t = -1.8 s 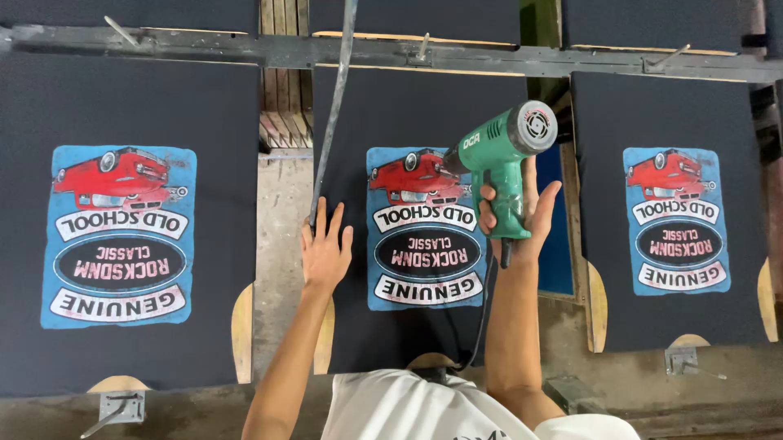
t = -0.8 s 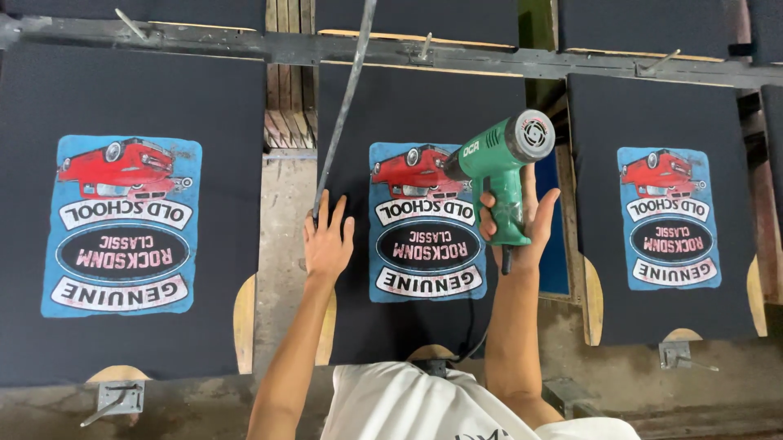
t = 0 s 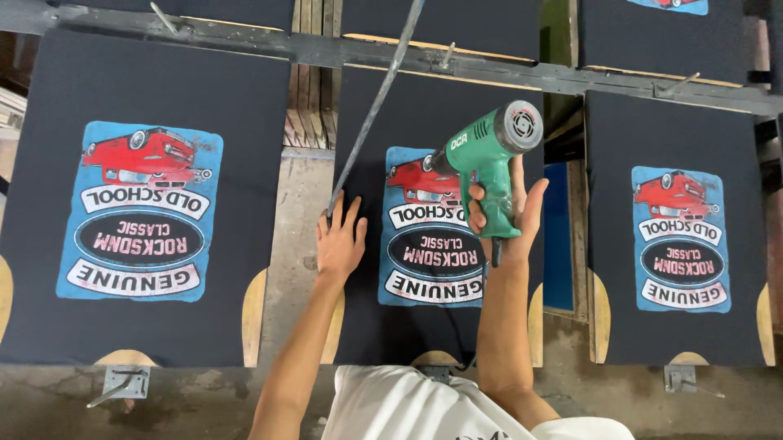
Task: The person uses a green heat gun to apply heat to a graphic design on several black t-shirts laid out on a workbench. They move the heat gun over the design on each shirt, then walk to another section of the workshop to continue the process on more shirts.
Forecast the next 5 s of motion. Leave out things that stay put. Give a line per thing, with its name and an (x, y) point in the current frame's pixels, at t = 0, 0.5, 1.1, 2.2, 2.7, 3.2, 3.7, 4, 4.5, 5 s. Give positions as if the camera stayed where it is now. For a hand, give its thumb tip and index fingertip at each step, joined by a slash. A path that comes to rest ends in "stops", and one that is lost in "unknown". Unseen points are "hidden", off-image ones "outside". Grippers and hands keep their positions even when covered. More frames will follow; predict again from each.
green heat gun: (487, 150) (450, 153) (469, 177) (496, 166) (518, 154) (530, 182) (541, 195) (529, 207) (475, 189) (478, 161)
grey hanging power cable: (378, 104) (378, 104) (371, 107) (368, 112) stops
right hand: (554, 180)/(514, 140) (522, 180)/(479, 143) (540, 205)/(494, 164) (566, 201)/(524, 157) (573, 190)/(547, 149) (594, 220)/(558, 174) (597, 235)/(571, 192) (592, 244)/(562, 198) (546, 221)/(504, 178) (544, 190)/(507, 148)

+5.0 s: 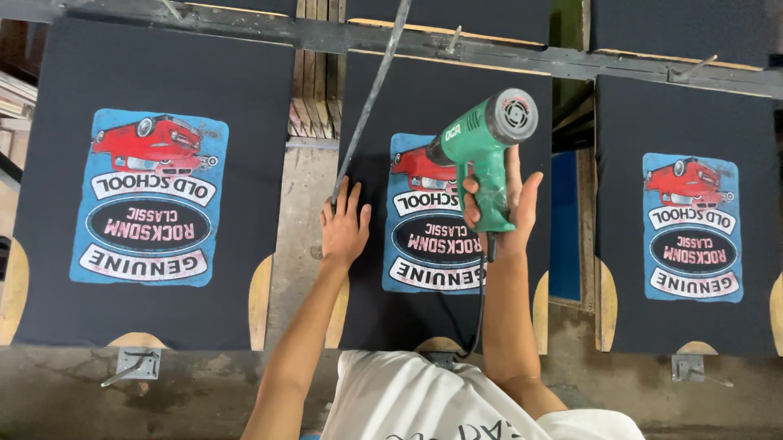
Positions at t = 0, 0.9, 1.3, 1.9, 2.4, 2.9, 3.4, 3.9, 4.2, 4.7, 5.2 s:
green heat gun: (481, 144) (556, 205) (527, 215) (524, 251) (518, 280) (555, 312) (491, 338) (510, 380) outside outside outside
grey hanging power cable: (372, 98) (369, 105) (369, 104) (366, 106) (362, 112) (358, 118) (358, 129) (352, 150) (335, 180) (311, 279) (32, 406)
left hand: (367, 207)/(358, 184) (366, 208)/(358, 187) (368, 209)/(358, 187) (367, 211)/(356, 188) (363, 209)/(358, 190) (365, 208)/(358, 191) (358, 228)/(356, 206) (335, 268)/(337, 244) (320, 301)/(324, 279) (291, 415)/(299, 395) outside
right hand: (548, 172)/(511, 131) (628, 250)/(586, 200) (602, 260)/(550, 206) (597, 299)/(551, 237) (592, 331)/(543, 269) (614, 369)/(586, 308) (561, 400)/(523, 330) outside/(549, 385) outside outside outside

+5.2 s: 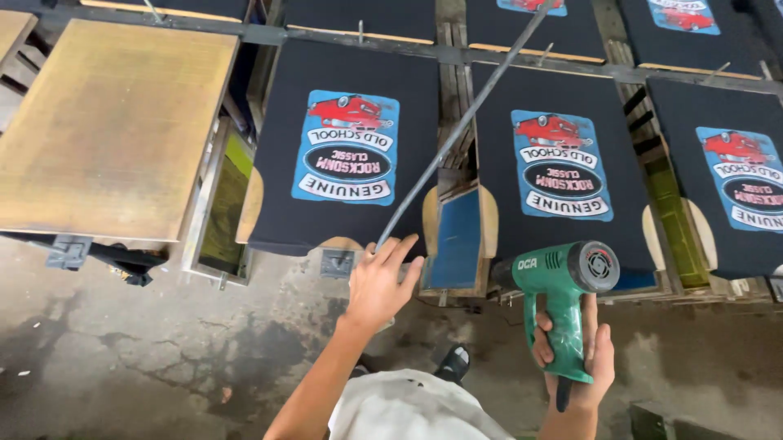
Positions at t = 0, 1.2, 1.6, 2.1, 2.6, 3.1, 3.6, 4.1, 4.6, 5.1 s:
green heat gun: (558, 285) (361, 114) (363, 115) (342, 112) (348, 110) (331, 110) (302, 122) (297, 108) (307, 124) (344, 126)
grey hanging power cable: (466, 120) (227, 35) (263, 20) (258, 26) (251, 17) (257, 36) (262, 50) (260, 54) (262, 60) (265, 58)
left hand: (418, 259)/(414, 238) (243, 158)/(238, 147) (261, 149)/(247, 135) (264, 151)/(252, 131) (266, 150)/(259, 131) (268, 152)/(260, 132) (263, 149)/(263, 133) (260, 147)/(261, 132) (266, 153)/(261, 133) (274, 157)/(266, 135)
right hand: (604, 325)/(578, 277) (380, 127)/(385, 107) (385, 128)/(385, 113) (364, 123)/(363, 110) (365, 118)/(373, 105) (350, 122)/(353, 108) (333, 131)/(325, 119) (332, 117)/(318, 104) (336, 133)/(328, 122) (368, 134)/(370, 122)

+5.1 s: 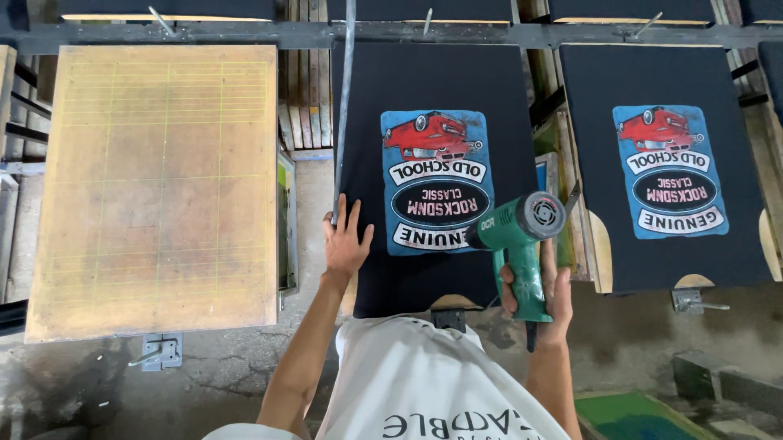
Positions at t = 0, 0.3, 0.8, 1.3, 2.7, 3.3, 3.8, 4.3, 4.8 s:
green heat gun: (514, 238) (534, 229) (525, 202) (518, 200) (494, 191) (509, 176) (472, 175) (449, 141) (456, 116)
grey hanging power cable: (345, 108) (341, 108) (343, 106) (348, 109) (355, 95) (348, 87) (350, 88) (359, 82) (356, 74)
left hand: (371, 225)/(359, 202) (376, 231)/(358, 204) (375, 231)/(357, 205) (375, 231)/(357, 204) (386, 231)/(354, 203) (379, 228)/(354, 204) (375, 226)/(354, 203) (379, 227)/(352, 202) (381, 228)/(353, 199)
right hand: (569, 268)/(542, 227) (576, 259)/(563, 220) (580, 231)/(553, 192) (571, 231)/(545, 190) (545, 218)/(522, 179) (562, 202)/(539, 168) (524, 196)/(497, 163) (500, 161)/(476, 129) (504, 132)/(481, 104)

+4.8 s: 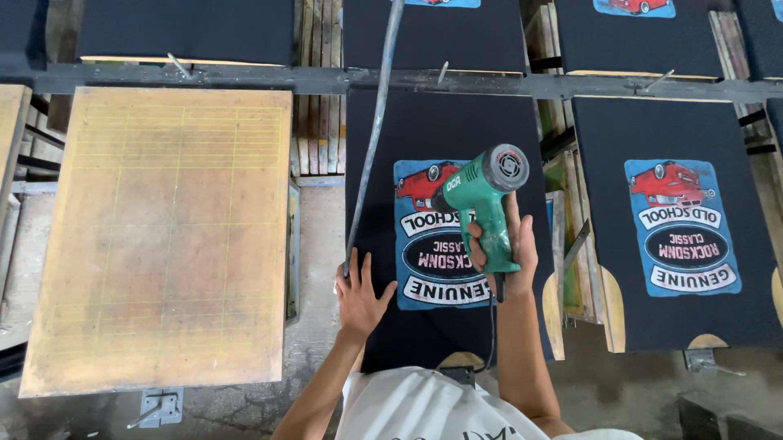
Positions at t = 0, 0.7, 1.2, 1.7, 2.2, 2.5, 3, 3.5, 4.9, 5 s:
green heat gun: (482, 192) (448, 164) (478, 163) (490, 175) (486, 146) (504, 149) (508, 175) (514, 153) (527, 188) (517, 189)
left hand: (395, 284)/(368, 253) (395, 280)/(368, 252) (396, 280)/(369, 252) (396, 281)/(369, 253) (397, 282)/(368, 251) (398, 281)/(368, 251) (395, 280)/(368, 252) (389, 257)/(373, 231) (390, 240)/(375, 215) (389, 239)/(375, 215)
right hand: (533, 215)/(508, 180) (496, 177)/(473, 145) (519, 181)/(504, 149) (540, 197)/(517, 162) (542, 163)/(515, 134) (556, 168)/(533, 139) (568, 197)/(536, 163) (570, 173)/(543, 144) (589, 216)/(554, 180) (578, 216)/(543, 182)

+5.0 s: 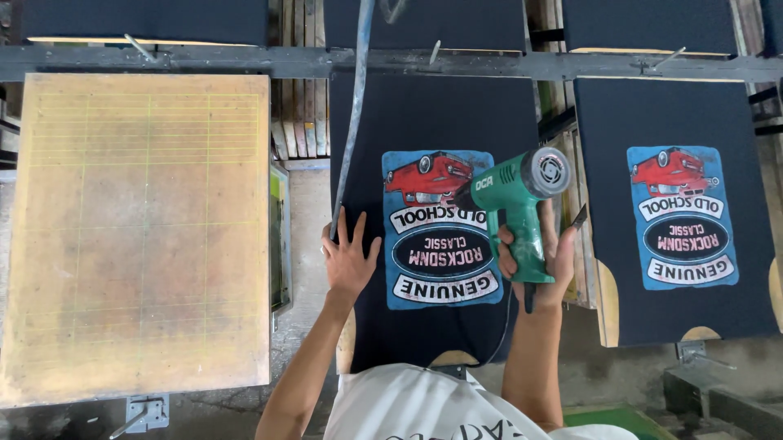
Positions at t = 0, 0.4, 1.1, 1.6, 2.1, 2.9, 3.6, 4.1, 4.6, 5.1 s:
green heat gun: (514, 196) (472, 198) (526, 178) (511, 149) (462, 158) (485, 204) (550, 271) (554, 344) (455, 374) outside
grey hanging power cable: (355, 117) (353, 119) (352, 121) (356, 118) (351, 119) (356, 117) (350, 113) (349, 115) (342, 139) (323, 194)
left hand: (377, 239)/(362, 214) (375, 237)/(360, 214) (377, 239)/(356, 214) (377, 239)/(357, 213) (370, 236)/(354, 212) (366, 237)/(353, 214) (368, 237)/(352, 217) (365, 241)/(352, 220) (347, 268)/(342, 242) (336, 325)/(327, 297)
right hand: (579, 229)/(542, 188) (541, 229)/(498, 188) (583, 210)/(557, 171) (567, 177)/(542, 142) (527, 180)/(489, 142) (554, 233)/(512, 191) (590, 313)/(584, 263) (592, 394)/(602, 337) outside/(482, 363) outside/(526, 429)

